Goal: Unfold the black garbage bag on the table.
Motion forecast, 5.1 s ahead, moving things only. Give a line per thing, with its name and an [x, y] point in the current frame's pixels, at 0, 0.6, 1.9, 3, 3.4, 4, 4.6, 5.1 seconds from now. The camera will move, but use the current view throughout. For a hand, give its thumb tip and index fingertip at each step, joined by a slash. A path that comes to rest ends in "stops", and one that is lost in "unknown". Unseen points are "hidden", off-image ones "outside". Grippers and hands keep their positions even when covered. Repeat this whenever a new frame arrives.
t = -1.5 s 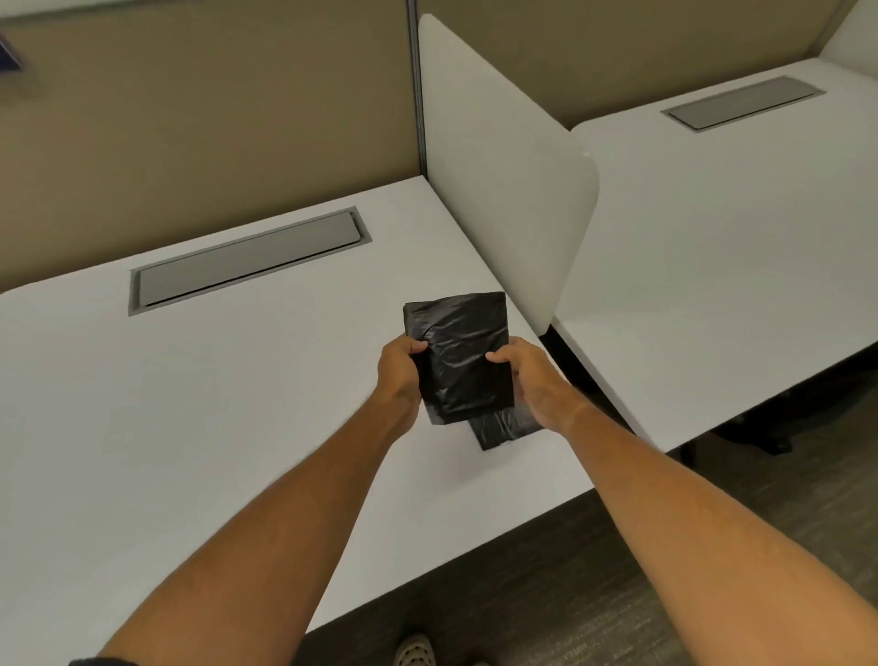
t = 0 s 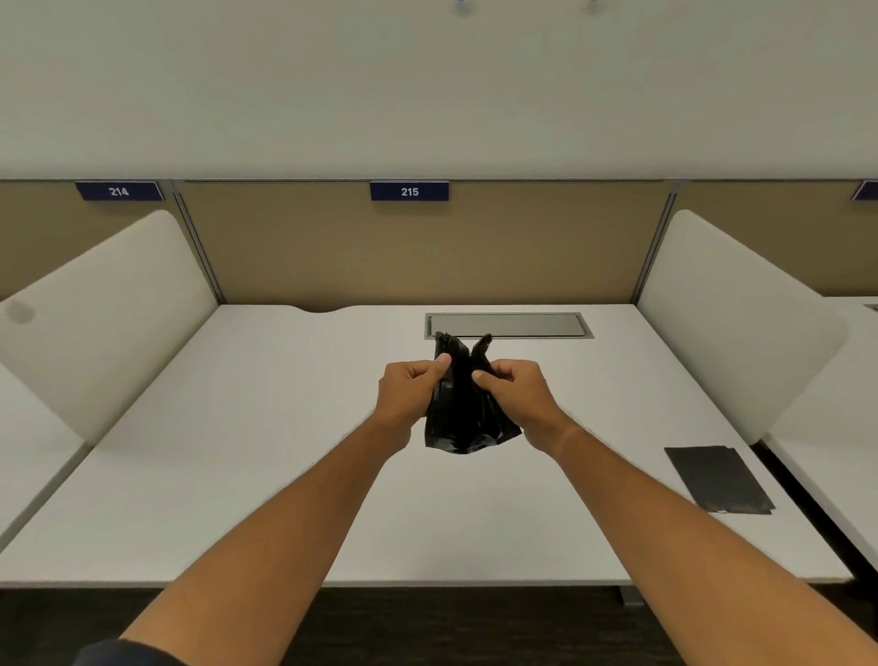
black garbage bag: [464, 401] [461, 398] [488, 388] [460, 379] [499, 393] [482, 376] [468, 333] [442, 348]
left hand: [447, 356]/[455, 380] [448, 353]/[452, 373] [502, 328]/[483, 359] [285, 363]/[287, 370] [421, 294]/[418, 303] [444, 287]/[441, 287] [388, 201]/[389, 203] [400, 203]/[404, 200]
right hand: [476, 371]/[472, 383] [454, 368]/[456, 377] [492, 341]/[484, 354] [607, 334]/[623, 337] [499, 294]/[505, 294] [507, 283]/[514, 287] [557, 309]/[529, 304] [476, 252]/[482, 272]

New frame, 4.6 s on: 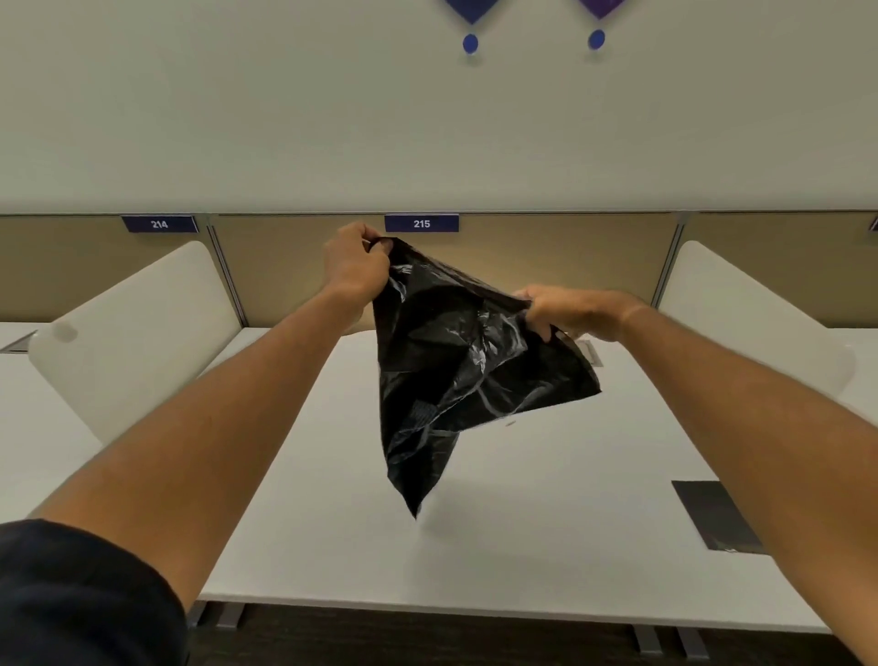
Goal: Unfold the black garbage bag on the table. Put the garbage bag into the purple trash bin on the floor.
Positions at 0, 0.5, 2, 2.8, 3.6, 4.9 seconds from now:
black garbage bag: [457, 360] [432, 373] [437, 398] [416, 415] [268, 601] outside
left hand: [385, 238]/[387, 240] [394, 241]/[398, 238] [399, 321]/[406, 298] [268, 305]/[267, 291] outside outside
right hand: [539, 339]/[517, 333] [463, 285]/[471, 303] [456, 314]/[454, 316] [530, 357]/[535, 359] [336, 480]/[351, 487] outside

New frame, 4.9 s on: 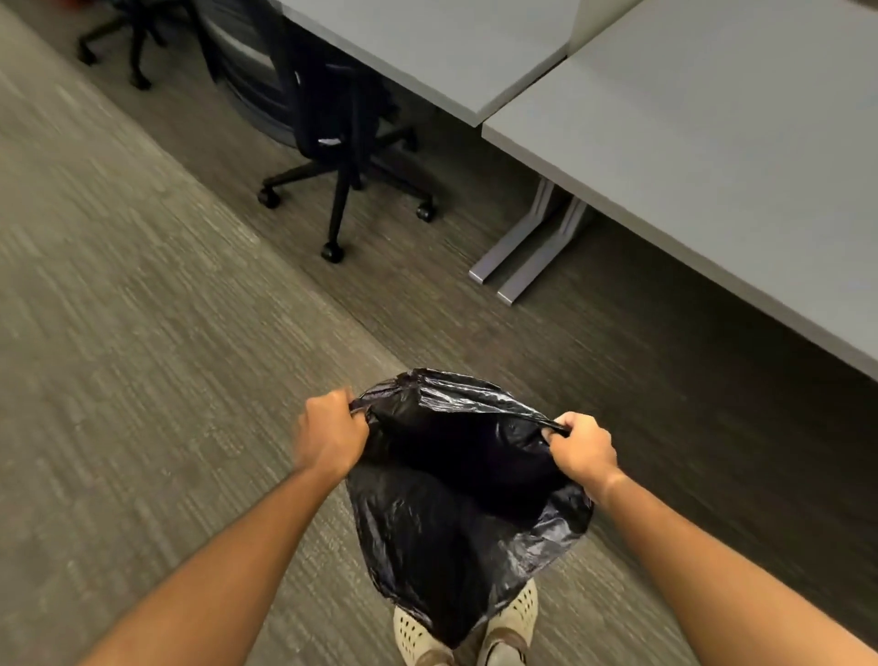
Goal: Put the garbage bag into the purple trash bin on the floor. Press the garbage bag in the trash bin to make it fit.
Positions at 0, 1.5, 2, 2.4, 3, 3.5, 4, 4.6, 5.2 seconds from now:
black garbage bag: [464, 494] [473, 442] [467, 451] stops
left hand: [352, 411]/[355, 412] [394, 437]/[391, 440] [381, 463]/[385, 459] [383, 455]/[385, 461] [394, 490]/[394, 490] [400, 502]/[402, 498] [401, 503]/[401, 497] [389, 468]/[388, 455] [456, 483]/[460, 459]
right hand: [546, 431]/[549, 439] [525, 417]/[531, 431] [529, 474]/[535, 461] [533, 507]/[535, 501] [534, 533]/[531, 525] [507, 534]/[505, 521] [509, 522]/[506, 517] [542, 486]/[541, 476] [463, 475]/[455, 457]

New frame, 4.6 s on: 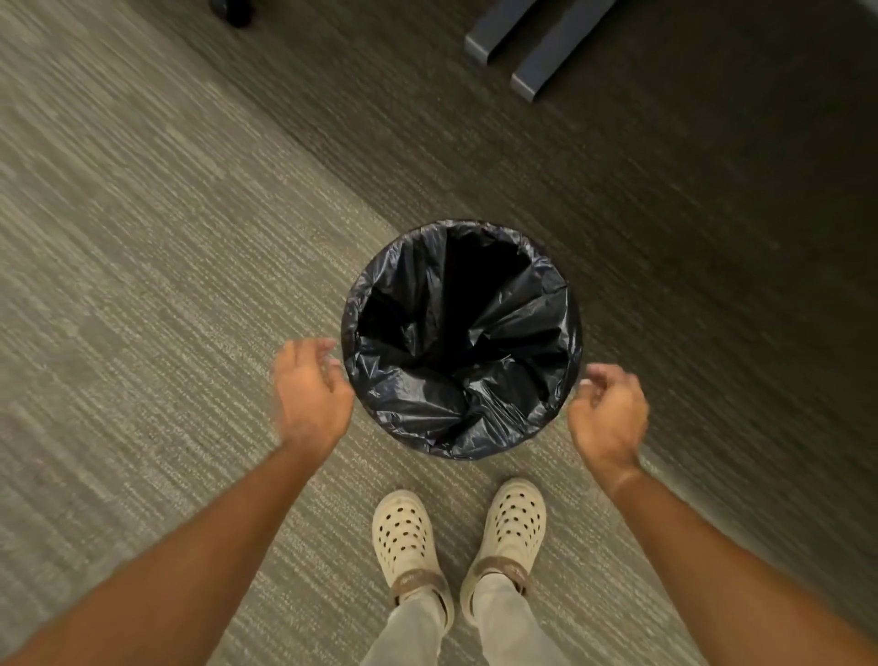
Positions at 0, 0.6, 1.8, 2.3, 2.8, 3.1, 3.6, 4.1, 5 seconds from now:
left hand: [328, 364]/[327, 342] [447, 374]/[453, 338] [426, 388]/[409, 340] [444, 385]/[435, 353] [440, 389]/[434, 363] [438, 380]/[438, 350] [449, 384]/[447, 356] [444, 337]/[428, 299] [428, 366]/[424, 321]
right hand: [591, 386]/[590, 368] [457, 362]/[445, 337] [481, 366]/[473, 348] [469, 382]/[464, 349] [478, 350]/[467, 309] [466, 377]/[456, 357] [472, 367]/[457, 328] [474, 358]/[478, 314] [489, 385]/[483, 343]

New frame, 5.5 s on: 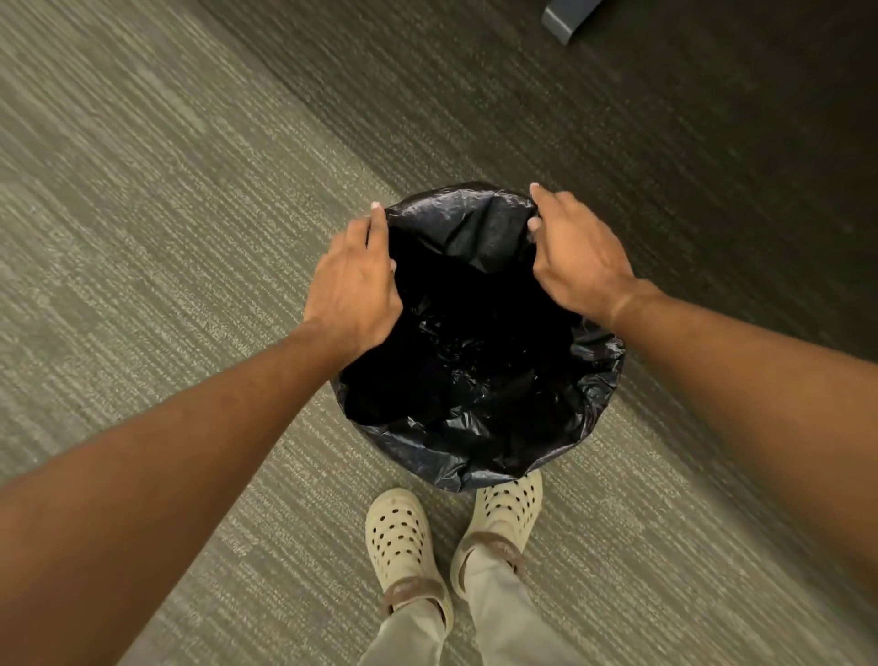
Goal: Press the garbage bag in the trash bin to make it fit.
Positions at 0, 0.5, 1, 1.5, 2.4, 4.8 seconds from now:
left hand: [389, 260]/[372, 205] [367, 224]/[365, 252] [377, 208]/[372, 234] [331, 249]/[332, 263] [318, 352]/[315, 352] [295, 383]/[307, 385]
right hand: [536, 220]/[537, 187] [522, 171]/[538, 236] [597, 226]/[580, 275] [627, 262]/[596, 292] [627, 361]/[598, 370] [642, 412]/[623, 408]

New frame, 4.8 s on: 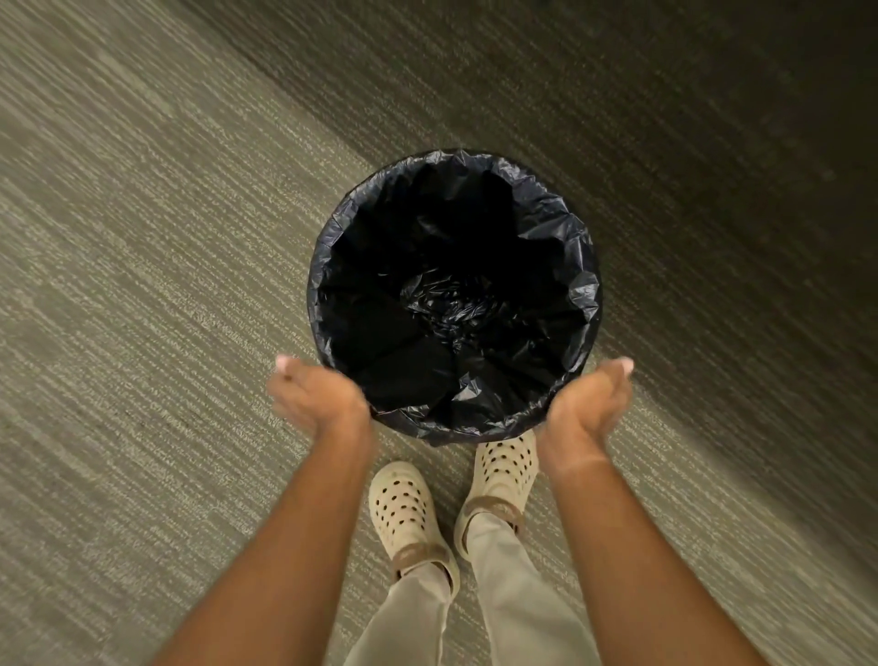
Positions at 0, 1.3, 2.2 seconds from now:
black garbage bag: [454, 297] [523, 188] outside
purple trash bin: [454, 298] [523, 189] outside
left hand: [284, 356]/[297, 359] [354, 83]/[366, 158] outside
right hand: [626, 361]/[609, 361] [690, 211]/[690, 199] outside/[745, 22]

